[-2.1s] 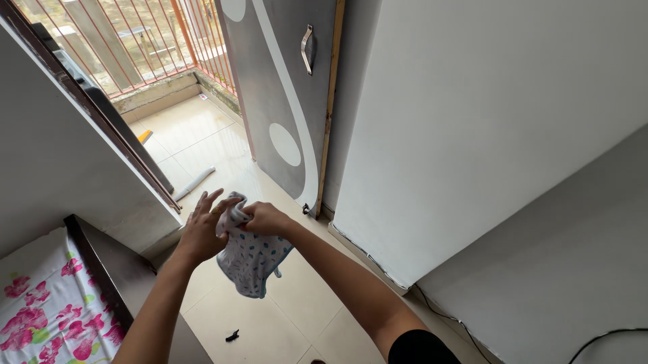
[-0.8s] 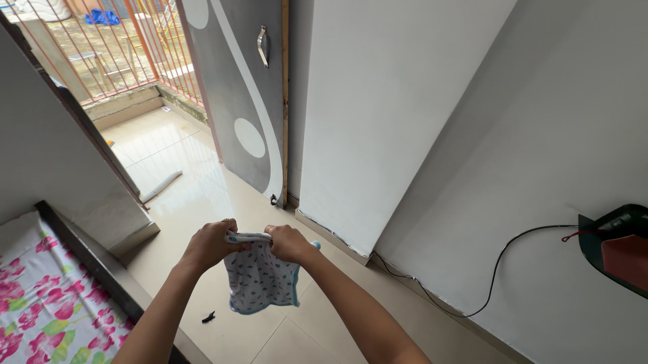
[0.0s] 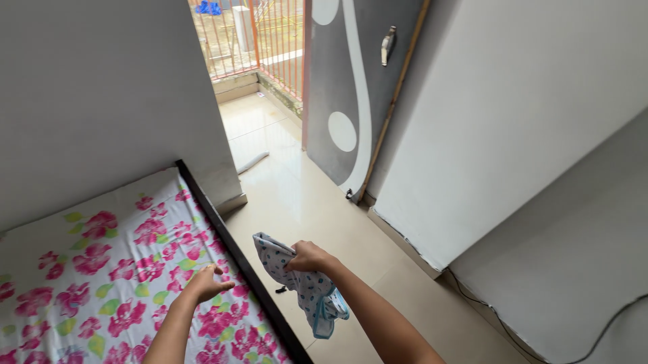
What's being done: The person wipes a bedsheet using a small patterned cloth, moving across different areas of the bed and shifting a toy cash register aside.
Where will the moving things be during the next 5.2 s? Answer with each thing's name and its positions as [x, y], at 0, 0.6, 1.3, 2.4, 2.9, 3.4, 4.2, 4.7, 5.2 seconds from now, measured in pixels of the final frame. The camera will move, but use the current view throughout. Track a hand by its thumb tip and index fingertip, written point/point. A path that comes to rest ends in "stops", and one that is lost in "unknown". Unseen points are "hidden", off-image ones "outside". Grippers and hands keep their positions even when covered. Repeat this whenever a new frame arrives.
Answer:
white cloth with blue dots: [304, 285] [231, 282] [240, 239] [208, 199] [215, 175] [188, 205] [238, 174] [217, 184] [216, 186]
left hand: [234, 285]/[221, 272] [207, 310]/[193, 307] [220, 247]/[210, 232] [205, 236]/[195, 225] [205, 237]/[196, 227] [203, 236]/[190, 230] [201, 239]/[189, 229] [202, 242]/[191, 233] [205, 243]/[192, 232]
right hand: [288, 271]/[290, 261] [233, 247]/[245, 244] [226, 261]/[231, 232] [213, 206]/[209, 191] [220, 181]/[213, 175] [200, 205]/[186, 206] [211, 184]/[213, 181] [211, 183]/[213, 178] [212, 177]/[211, 170]

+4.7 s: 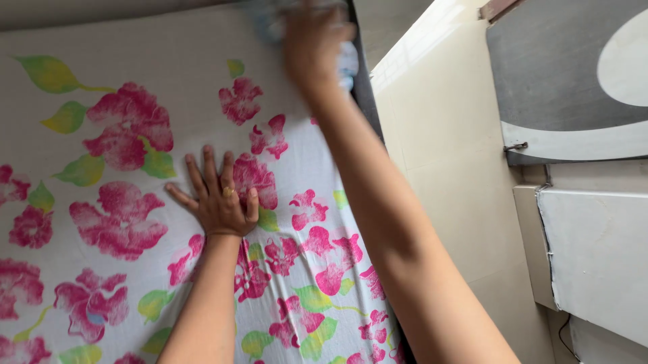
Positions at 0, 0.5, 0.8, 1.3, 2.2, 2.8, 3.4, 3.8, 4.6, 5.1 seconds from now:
white cloth with blue dots: [304, 30] [315, 60] [312, 115] [332, 146] [244, 144] [262, 292] [166, 199] [263, 339] [159, 263] outside
left hand: [250, 185]/[225, 151] [254, 188]/[230, 153] [255, 187]/[229, 152] [251, 172]/[233, 140] [236, 348]/[212, 324] [239, 349]/[214, 328] [230, 353]/[204, 332] outside outside outside
right hand: [289, 18]/[299, 2] [315, 24]/outside [313, 158]/[299, 112] [335, 178]/[328, 150] [245, 144]/[235, 110] [286, 282]/[243, 254] [214, 207]/[166, 192] [280, 324]/[248, 309] [189, 270]/[148, 264] outside

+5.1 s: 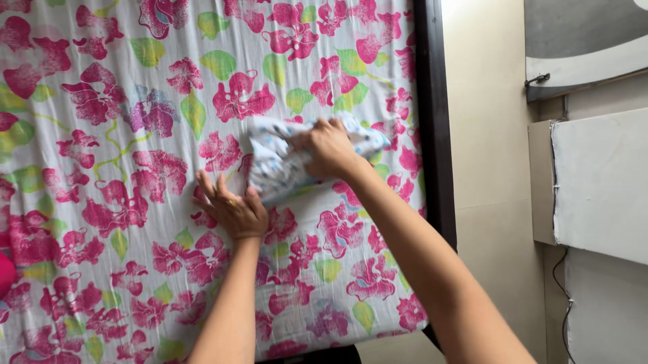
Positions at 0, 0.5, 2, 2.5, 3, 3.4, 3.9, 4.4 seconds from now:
white cloth with blue dots: [299, 154] [297, 99] hidden [406, 232] [386, 144] [412, 255] [412, 325] [328, 179]
left hand: [249, 186]/[220, 172] [261, 202]/[244, 187] [269, 201]/[251, 185] [269, 203]/[247, 187] [275, 214]/[261, 193] [274, 278]/[248, 253] [280, 294]/[238, 265] [261, 277]/[239, 255]
right hand: [314, 166]/[291, 150] [312, 114]/[289, 83] unknown

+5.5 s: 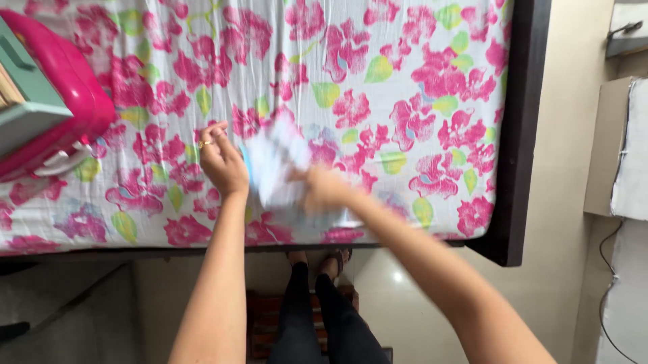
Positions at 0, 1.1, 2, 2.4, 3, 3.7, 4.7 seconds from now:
white cloth with blue dots: [281, 170] [243, 261] [257, 117] [252, 271] outside outside [144, 240]
left hand: [229, 131]/[234, 130] [213, 105]/[207, 97] [238, 109]/[226, 95] [245, 102]/[215, 67] [272, 128]/[212, 66] [268, 129]/[214, 66] outside/[3, 226]
right hand: [309, 202]/[297, 180] [243, 270]/[222, 258] [271, 161]/[262, 122] [245, 264]/[228, 254] outside [240, 40]/outside [172, 280]/[141, 260]

